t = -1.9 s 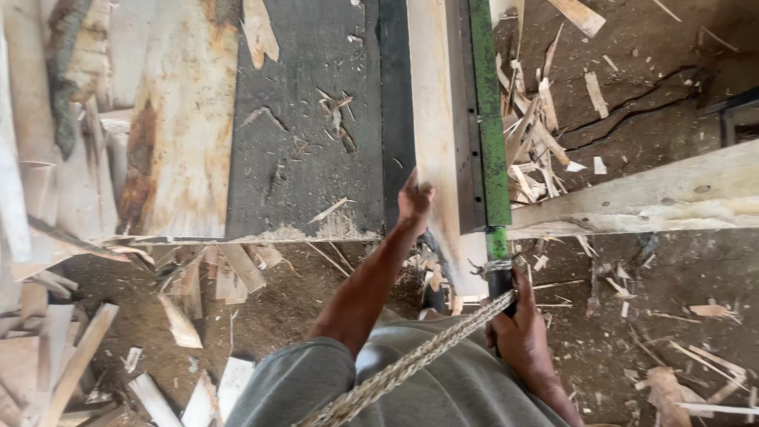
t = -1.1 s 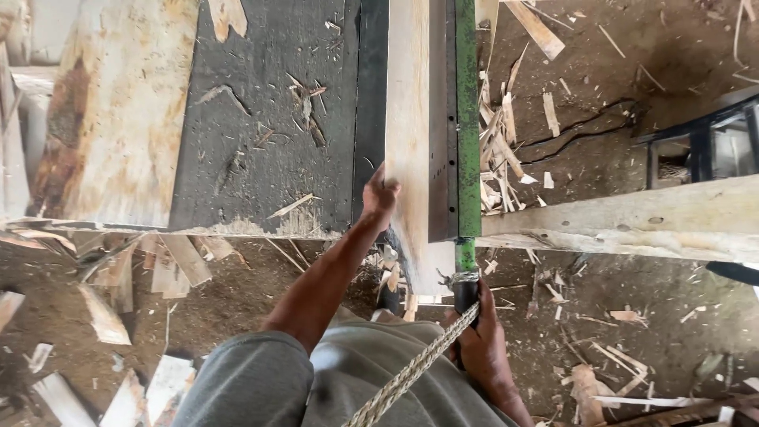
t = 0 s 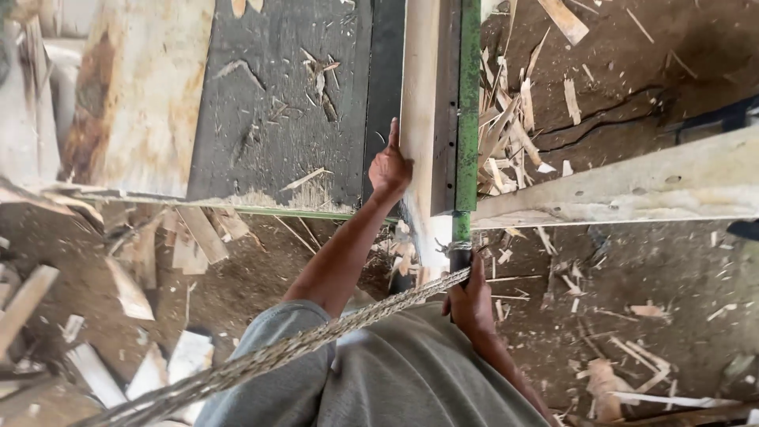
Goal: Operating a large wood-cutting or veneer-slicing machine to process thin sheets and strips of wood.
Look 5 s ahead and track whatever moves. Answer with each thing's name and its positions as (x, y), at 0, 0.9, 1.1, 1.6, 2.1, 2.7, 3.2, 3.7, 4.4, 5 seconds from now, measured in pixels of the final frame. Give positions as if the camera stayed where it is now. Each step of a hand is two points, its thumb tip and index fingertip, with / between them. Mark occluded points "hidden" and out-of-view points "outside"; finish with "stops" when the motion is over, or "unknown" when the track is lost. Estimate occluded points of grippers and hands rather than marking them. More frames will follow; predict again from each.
green cutter blade lever: (465, 101) (464, 113) (467, 109) (478, 97) (496, 73) (496, 73) (496, 73) (496, 73) (496, 73) (514, 82)
long pale veneer strip: (420, 77) (420, 83) (423, 78) (416, 74) (405, 81) (387, 61) outside (178, 24) (113, 110) (200, 115)
veneer strip with bark patch: hidden hidden hidden (444, 127) (443, 163) (441, 123) (509, 50) outside outside outside
left hand: (410, 164)/(390, 118) (402, 163)/(400, 119) (412, 161)/(405, 118) (397, 151)/(399, 137) (394, 145)/(381, 136) (375, 171)/(369, 165) (356, 154)/(348, 154) (332, 177)/(318, 161) (309, 171)/(304, 166) (378, 124)/(368, 125)
right hand: (454, 283)/(470, 248) (455, 269)/(462, 260) (449, 271)/(460, 269) (457, 277)/(477, 254) (495, 285)/(479, 283) (424, 273)/(425, 275) (487, 262)/(487, 263) (563, 149)/(570, 177) (505, 155)/(518, 129) (479, 276)/(509, 232)

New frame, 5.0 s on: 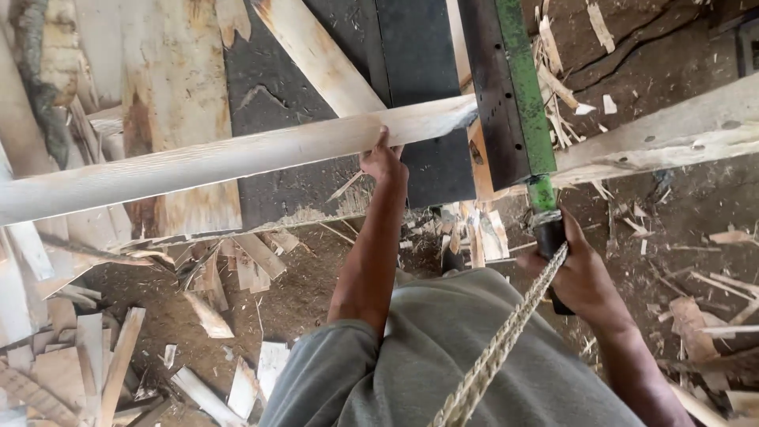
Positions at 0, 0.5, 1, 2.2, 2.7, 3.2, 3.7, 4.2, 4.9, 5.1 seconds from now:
green cutter blade lever: (512, 53) (506, 57) (489, 89) (503, 45) (504, 56) (514, 54) (505, 84) outside stops
long pale veneer strip: (213, 163) (227, 151) (218, 146) (337, 84) (245, 142) (257, 121) (266, 133) (290, 209) outside outside
left hand: (383, 127)/(373, 130) (396, 128)/(386, 129) (394, 128)/(386, 126) (317, 138)/(333, 136) (224, 160)/(214, 159) (218, 136)/(205, 126) (230, 156)/(222, 150) (217, 231)/(215, 230) outside outside
right hand: (522, 258)/(542, 208) (526, 256)/(535, 228) (498, 252)/(510, 237) (516, 258)/(536, 238) (538, 259)/(538, 262) (563, 253)/(572, 247) (509, 254)/(515, 232) (546, 214)/(505, 198) (304, 324)/(291, 303) (202, 419)/(182, 394)

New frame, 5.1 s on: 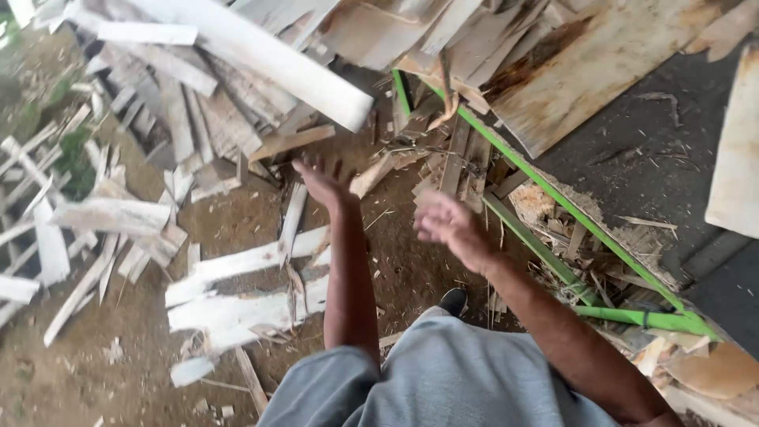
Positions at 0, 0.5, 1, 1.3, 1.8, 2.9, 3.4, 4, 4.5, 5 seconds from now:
veneer strip with bark patch: (741, 136) (741, 136) (741, 136) (741, 136) outside outside outside outside outside outside
left hand: (291, 164)/(306, 156) (589, 250)/(591, 247) (721, 245)/(727, 237) (751, 250)/(744, 212) (742, 236)/(711, 187) (547, 277)/(536, 273) (529, 284)/(529, 284) (656, 195)/(665, 168) (565, 225)/(537, 224) (602, 228)/(589, 226)
right hand: (429, 217)/(427, 192) (572, 344)/(578, 341) (609, 364)/(607, 365) (634, 377)/(635, 379) (676, 405)/(672, 404) outside outside outside outside outside

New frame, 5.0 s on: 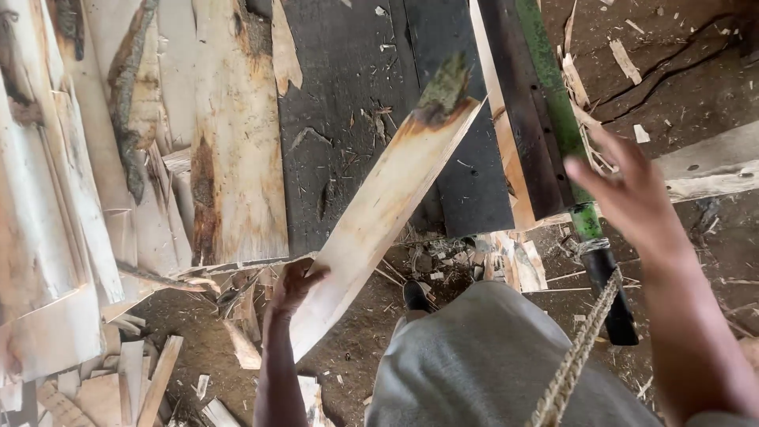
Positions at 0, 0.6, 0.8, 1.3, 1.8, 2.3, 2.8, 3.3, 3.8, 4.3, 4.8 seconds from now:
green cutter blade lever: (546, 89) (623, 75) (592, 94) (645, 75) (581, 102) (562, 86) (550, 109) (588, 100) (537, 124) (543, 115) (557, 111)
veneer strip with bark patch: (385, 202) (385, 176) (406, 167) (386, 154) (368, 155) (366, 138) (323, 165) stops
short pale veneer piece: hidden hidden hidden hidden hidden (345, 130) (407, 181) (409, 167) (399, 168) (412, 154) (449, 131)
left hand: (329, 273)/(328, 271) (321, 209)/(303, 212) (350, 182)/(329, 178) (342, 158)/(338, 142) (331, 176)/(330, 168) (325, 176)/(316, 173) (343, 198)/(341, 192) (349, 177)/(344, 172) (342, 189)/(341, 187) (394, 215)/(380, 189) (437, 171)/(440, 175)
right hand: (569, 163)/(598, 123) (698, 314)/(659, 236) (605, 296)/(626, 233) (644, 279)/(651, 232) (575, 285)/(584, 268) (576, 268)/(587, 254) (563, 281)/(577, 253) (632, 278)/(628, 261) (553, 287)/(565, 269) (556, 286)/(575, 273) (562, 283)/(576, 263)

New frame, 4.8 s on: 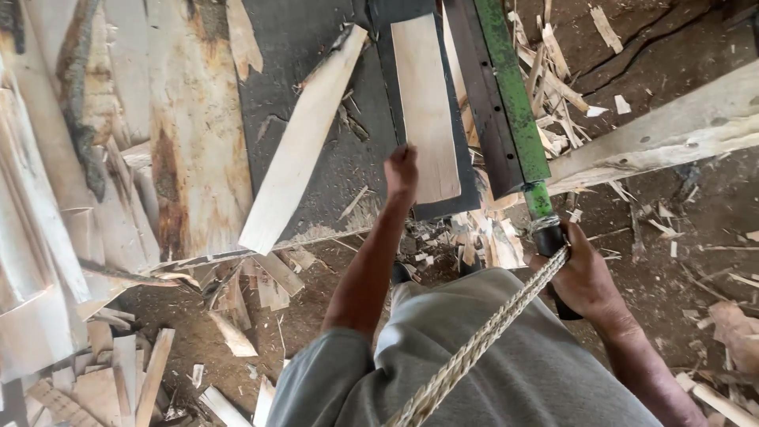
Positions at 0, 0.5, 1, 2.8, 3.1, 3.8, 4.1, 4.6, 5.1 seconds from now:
green cutter blade lever: (505, 77) (486, 90) (492, 84) hidden (445, 72) (452, 113) (448, 126) (452, 132) (456, 132)
veneer strip with bark patch: (302, 140) (302, 140) (302, 140) (302, 140) (302, 140) (326, 184) (358, 191) (375, 200) (381, 182)
short pale veneer piece: (426, 107) (433, 99) (436, 102) outside hidden hidden hidden hidden hidden
left hand: (415, 149)/(419, 153) (435, 148)/(408, 116) (436, 145)/(410, 114) (26, 405)/(34, 402) (296, 230)/(259, 215) (302, 243)/(303, 251) (324, 259)/(329, 250) (313, 227)/(317, 232) (320, 193)/(320, 192)
right hand: (533, 257)/(549, 237) (520, 266)/(531, 244) (532, 268)/(544, 247) unknown

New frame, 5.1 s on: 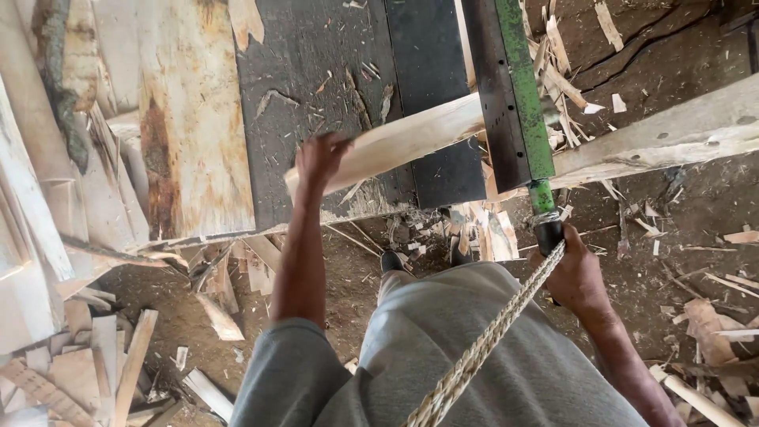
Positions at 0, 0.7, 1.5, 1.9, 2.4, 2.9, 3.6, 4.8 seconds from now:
green cutter blade lever: (517, 65) (529, 51) (524, 67) (511, 60) (501, 101) (501, 101) (528, 73) (501, 99)
veneer strip with bark patch: (403, 142) (395, 125) (362, 147) (345, 225) (321, 224) (360, 203) (473, 116) (461, 101)
left hand: (347, 142)/(346, 142) (357, 115)/(356, 119) (357, 174)/(335, 157) (359, 224)/(359, 215) (364, 213)/(354, 207) (407, 221)/(395, 210) (466, 158)/(445, 134) (466, 150)/(442, 120)
right hand: (532, 255)/(551, 234) (556, 260)/(565, 234) (547, 255)/(560, 240) (551, 245)/(557, 240) (446, 308)/(465, 265) (460, 288)/(461, 265) (549, 269)/(559, 244) (528, 252)/(532, 250)

